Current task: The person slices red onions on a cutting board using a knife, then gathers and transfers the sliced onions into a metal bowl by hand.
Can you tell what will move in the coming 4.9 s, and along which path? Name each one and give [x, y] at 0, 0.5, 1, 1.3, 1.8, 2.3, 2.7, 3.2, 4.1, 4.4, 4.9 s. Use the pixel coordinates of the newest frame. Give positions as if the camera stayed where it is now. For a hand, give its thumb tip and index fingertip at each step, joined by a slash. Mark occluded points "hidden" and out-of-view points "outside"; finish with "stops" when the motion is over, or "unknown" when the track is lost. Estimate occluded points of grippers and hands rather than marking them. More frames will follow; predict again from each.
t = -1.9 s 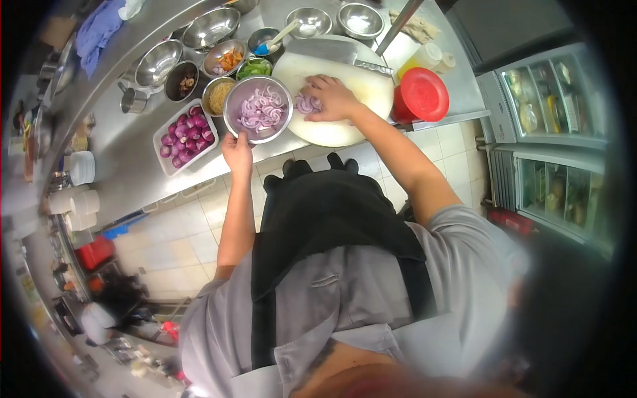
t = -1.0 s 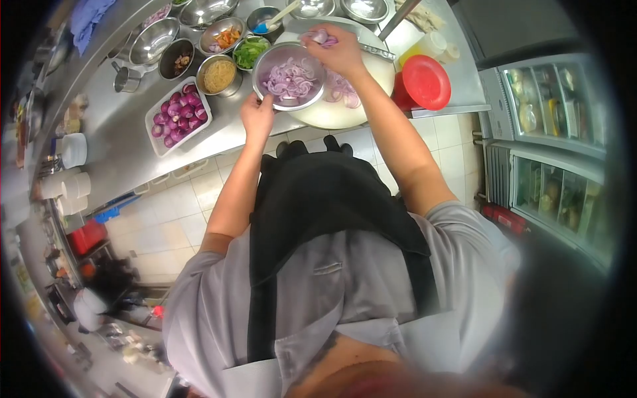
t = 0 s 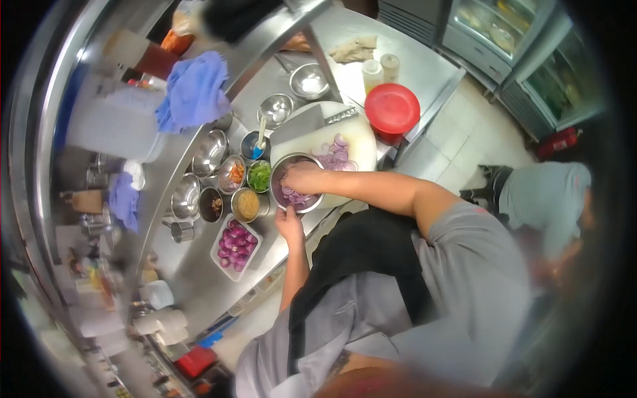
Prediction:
metal bowl of sliced onions: [297, 183] [300, 176] [305, 182] [298, 190] [285, 205] [289, 205] [293, 200] [306, 187] [304, 182] [306, 182] [304, 190]
pile of red onion slices: [336, 156] [336, 156] [336, 156] [336, 156] [320, 166] [314, 172] [317, 165] [340, 154] [340, 154] [340, 154] [330, 163]
left hand: [290, 203]/[293, 205] [293, 198]/[293, 194] [302, 205]/[303, 203] [299, 211]/[298, 210] [289, 227]/[289, 226] [293, 227]/[292, 226] [296, 221]/[295, 221] [305, 209]/[306, 208] [305, 205]/[306, 204] [306, 205]/[306, 204] [303, 209]/[304, 206]
right hand: [294, 185]/[289, 183] [299, 184]/[288, 178] [300, 182]/[291, 181] [305, 184]/[293, 174] [336, 183]/[327, 141] [320, 184]/[311, 171] [321, 169]/[317, 165] [300, 189]/[295, 183] [308, 182]/[305, 181] [307, 188]/[306, 187] [305, 174]/[292, 182]

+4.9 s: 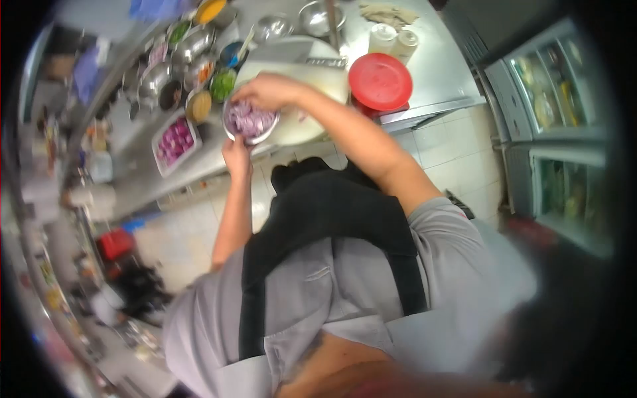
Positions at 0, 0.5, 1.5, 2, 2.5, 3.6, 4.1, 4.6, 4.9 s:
metal bowl of sliced onions: [251, 114] [227, 146] [229, 145] [230, 152] [233, 151] [246, 170] [298, 174] [297, 173] [284, 175]
pile of red onion slices: [289, 100] [277, 104] [265, 114] [274, 110] [271, 116] [288, 119] [284, 128] [280, 131] hidden
left hand: [241, 133]/[244, 129] [223, 168]/[225, 165] [226, 166]/[227, 162] [226, 173]/[228, 169] [228, 171]/[231, 170] [237, 189]/[239, 187] [280, 186]/[280, 186] [280, 181]/[282, 177] [265, 184]/[267, 182]
right hand: [252, 99]/[236, 102] [283, 126]/[299, 83] [264, 123]/[260, 95] [278, 119]/[272, 111] [263, 121]/[257, 109] [283, 123]/[280, 112] [280, 134]/[274, 123] [276, 139]/[271, 126] [276, 146]/[270, 129]

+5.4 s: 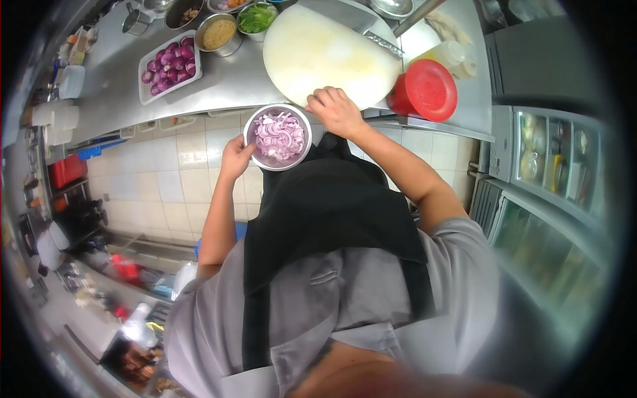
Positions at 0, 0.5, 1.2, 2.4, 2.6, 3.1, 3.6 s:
metal bowl of sliced onions: [278, 136] [274, 111] [293, 69] [293, 62] [289, 64] [272, 138] [288, 138]
left hand: [254, 144]/[255, 142] [248, 125]/[251, 121] [270, 82]/[271, 84] [273, 80]/[273, 84] [266, 83]/[266, 86] [250, 149]/[252, 148] [271, 148]/[272, 146]
right hand: [309, 110]/[312, 98] [324, 68]/[333, 69] [297, 53]/[285, 46] [296, 60]/[283, 47] [307, 52]/[302, 40] [337, 99]/[338, 84] [291, 133]/[279, 119]

